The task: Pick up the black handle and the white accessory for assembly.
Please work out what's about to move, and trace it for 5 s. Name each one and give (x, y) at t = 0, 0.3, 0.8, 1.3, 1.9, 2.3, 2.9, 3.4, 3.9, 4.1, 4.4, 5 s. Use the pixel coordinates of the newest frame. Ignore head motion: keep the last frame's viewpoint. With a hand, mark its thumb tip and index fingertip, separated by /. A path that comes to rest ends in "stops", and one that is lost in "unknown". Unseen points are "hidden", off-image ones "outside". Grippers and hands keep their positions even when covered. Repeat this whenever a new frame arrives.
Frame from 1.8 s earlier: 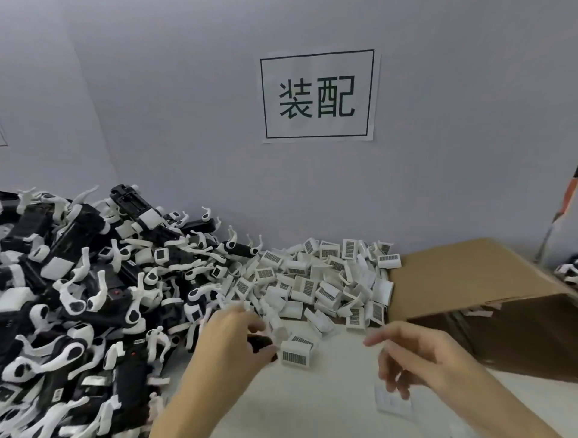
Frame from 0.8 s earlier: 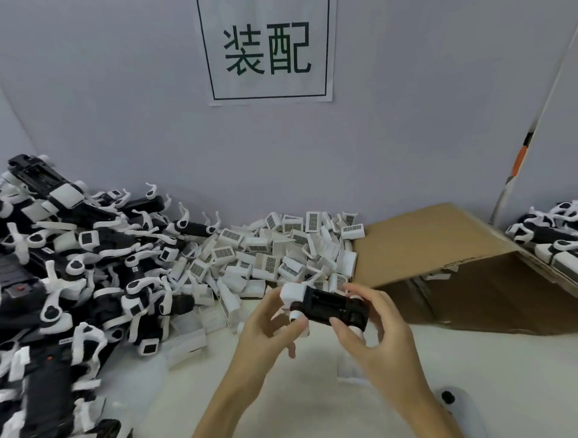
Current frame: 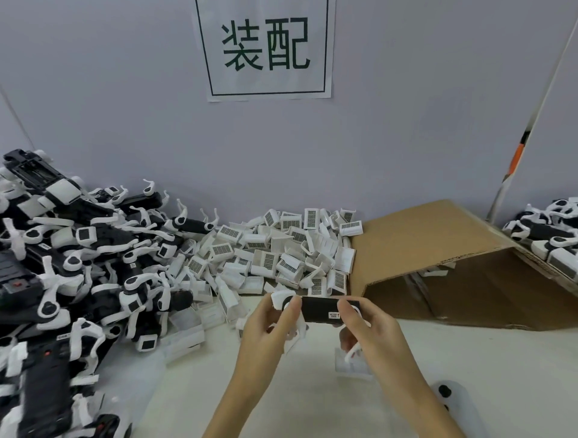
black handle with white legs: (318, 310) (321, 312) (317, 301) (322, 313) (318, 308) (320, 314) (326, 315) (322, 324) (301, 315) (307, 313) stops
left hand: (295, 302)/(302, 307) (297, 302)/(301, 314) (305, 313)/(300, 281) (308, 338)/(300, 286) (303, 319)/(299, 284) (298, 306)/(305, 308) (301, 300)/(306, 292) (309, 305)/(302, 272) (290, 301)/(285, 288) (287, 294)/(289, 293) (289, 297)/(289, 299) (302, 306)/(289, 288)
right hand: (339, 300)/(331, 297) (343, 302)/(333, 297) (330, 322)/(343, 278) (333, 338)/(338, 289) (333, 326)/(338, 289) (343, 317)/(335, 304) (348, 298)/(338, 301) (332, 309)/(304, 349) (312, 324)/(311, 319) (316, 326)/(321, 315) (317, 324)/(323, 311) (331, 307)/(317, 312)

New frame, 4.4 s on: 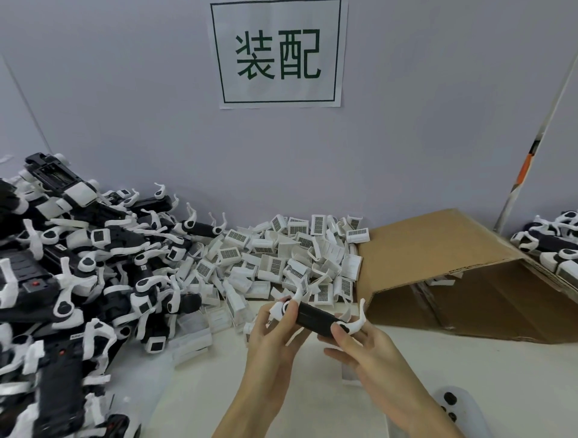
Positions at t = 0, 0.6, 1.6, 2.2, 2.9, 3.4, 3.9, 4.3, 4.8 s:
black handle with white legs: (315, 320) (316, 318) (325, 316) (321, 313) (323, 315) (235, 281) (236, 281) (291, 310) (316, 331)
white vented cover: (248, 331) hidden hidden hidden hidden (257, 335) (289, 318) (339, 309) (351, 303)
left hand: (298, 303)/(297, 305) (311, 312)/(297, 294) (320, 324)/(289, 305) (323, 326)/(291, 280) (311, 330)/(293, 279) (219, 287)/(218, 276) (222, 284)/(218, 275) (272, 303)/(279, 293) (300, 315)/(300, 318)
right hand: (326, 331)/(330, 318) (340, 314)/(325, 319) (351, 309)/(333, 345) (330, 335)/(331, 302) (330, 341)/(342, 297) (271, 339)/(262, 310) (286, 326)/(294, 300) (356, 305)/(345, 288) (349, 307)/(344, 293)

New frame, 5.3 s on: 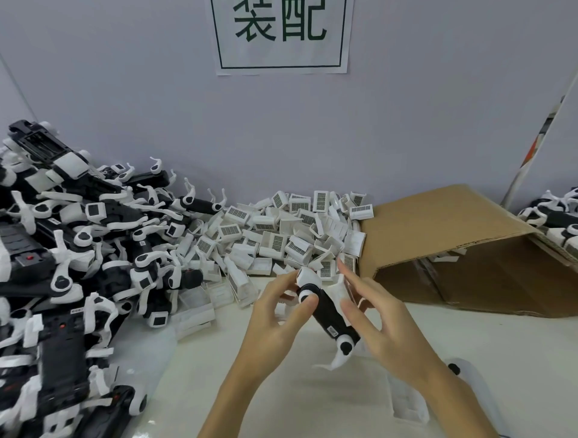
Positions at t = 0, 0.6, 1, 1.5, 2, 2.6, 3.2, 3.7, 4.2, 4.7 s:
black handle with white legs: (327, 313) (324, 309) (314, 302) (320, 293) (316, 300) (306, 301) (321, 309) (339, 287) (326, 299) (336, 296)
white vented cover: (340, 296) (331, 300) (323, 291) (325, 303) (321, 308) (310, 296) (326, 297) (327, 294) (329, 291) (330, 287)
left hand: (311, 294)/(312, 274) (313, 294)/(305, 262) (329, 294)/(310, 280) (311, 308)/(298, 274) (314, 303)/(299, 280) (297, 274)/(286, 287) (300, 323)/(324, 290) (321, 307)/(292, 244) (323, 297)/(320, 289) (329, 312)/(329, 286)
right hand: (344, 299)/(341, 260) (314, 322)/(324, 270) (320, 323)/(322, 269) (332, 303)/(332, 282) (323, 312)/(324, 294) (325, 321)/(317, 283) (317, 319)/(321, 299) (337, 299)/(338, 278) (326, 306)/(323, 291) (335, 300)/(335, 274)

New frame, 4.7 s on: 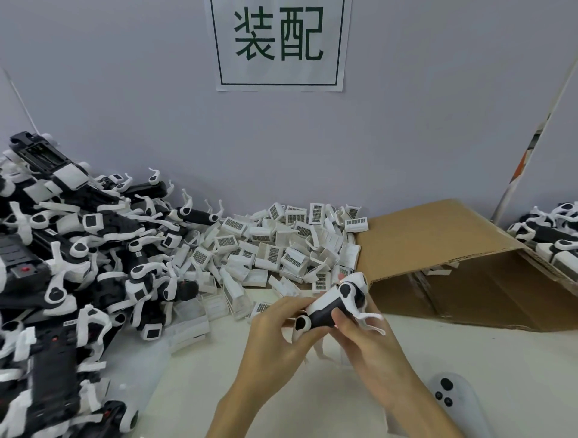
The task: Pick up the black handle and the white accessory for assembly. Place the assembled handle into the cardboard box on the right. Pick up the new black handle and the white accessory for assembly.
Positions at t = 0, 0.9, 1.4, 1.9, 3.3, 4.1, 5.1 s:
black handle with white legs: (331, 309) (306, 308) (313, 304) (502, 193) (521, 225) stops
white controller with black buttons: (459, 406) (459, 406) (459, 406) (459, 406) (380, 284) (415, 285) (415, 285)
black handle with white legs: (177, 290) (177, 290) (177, 290) (177, 290) (177, 290) (179, 292) (321, 312)
left hand: (324, 325)/(324, 300) (304, 308)/(302, 289) (315, 311)/(311, 289) (287, 296)/(305, 307) (283, 302)/(290, 311) (204, 308)/(186, 287) (315, 317)/(303, 290)
right hand: (329, 314)/(330, 287) (312, 327)/(315, 301) (319, 325)/(319, 303) (486, 190)/(462, 199) (380, 268)/(391, 262) (348, 330)/(331, 321) (344, 305)/(341, 288)

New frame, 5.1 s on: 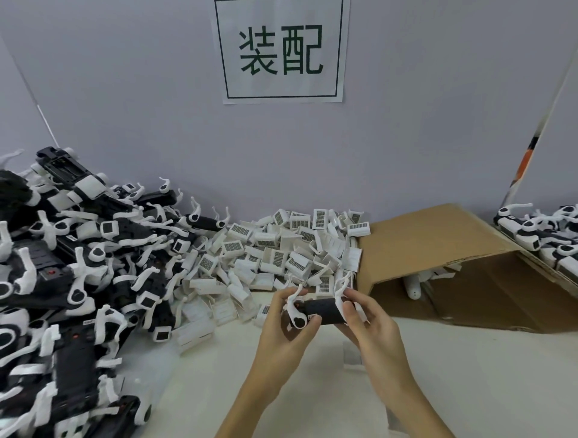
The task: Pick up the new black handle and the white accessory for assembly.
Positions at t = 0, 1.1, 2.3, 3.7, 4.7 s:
black handle with white legs: (322, 311) (345, 309) (318, 306) (320, 314) (340, 319)
left hand: (317, 317)/(305, 292) (327, 319)/(291, 265) (296, 296)/(300, 294) (302, 295)/(300, 288) (318, 309)/(339, 298)
right hand: (344, 305)/(342, 290) (341, 307)/(369, 271) (342, 304)/(330, 315) (342, 307)/(322, 311) (338, 310)/(356, 277)

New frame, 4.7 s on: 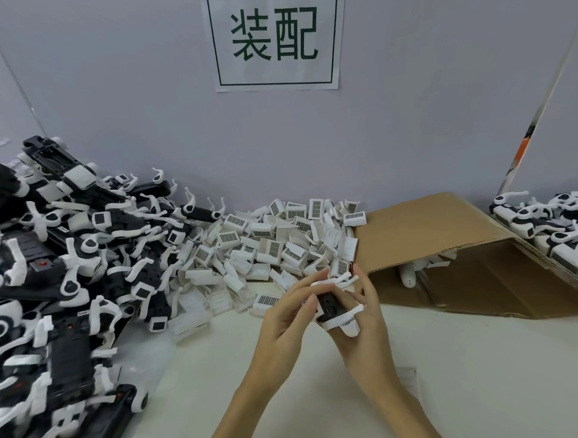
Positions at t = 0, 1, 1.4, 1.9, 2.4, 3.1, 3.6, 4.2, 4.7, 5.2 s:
black handle with white legs: (333, 307) (326, 307) (301, 301) (308, 308) (310, 295) (231, 303) (228, 301) (262, 310) (293, 314) (298, 310)
white vented cover: (266, 304) (266, 304) (266, 304) (266, 304) (266, 304) (266, 304) (275, 292) (317, 291) (296, 305) (299, 305)
left hand: (312, 297)/(333, 286) (323, 310)/(312, 271) (296, 298)/(283, 270) (289, 278)/(294, 295) (287, 287)/(285, 274) (199, 280)/(214, 285) (191, 281)/(209, 285) (229, 279)/(247, 290) (262, 279)/(284, 296) (286, 278)/(298, 289)
right hand: (332, 299)/(351, 265) (337, 299)/(332, 293) (333, 303)/(323, 288) (329, 300)/(321, 315) (333, 301)/(319, 300) (295, 318)/(280, 286) (293, 300)/(286, 276) (322, 304)/(327, 277) (310, 310)/(301, 287) (313, 307)/(302, 286)

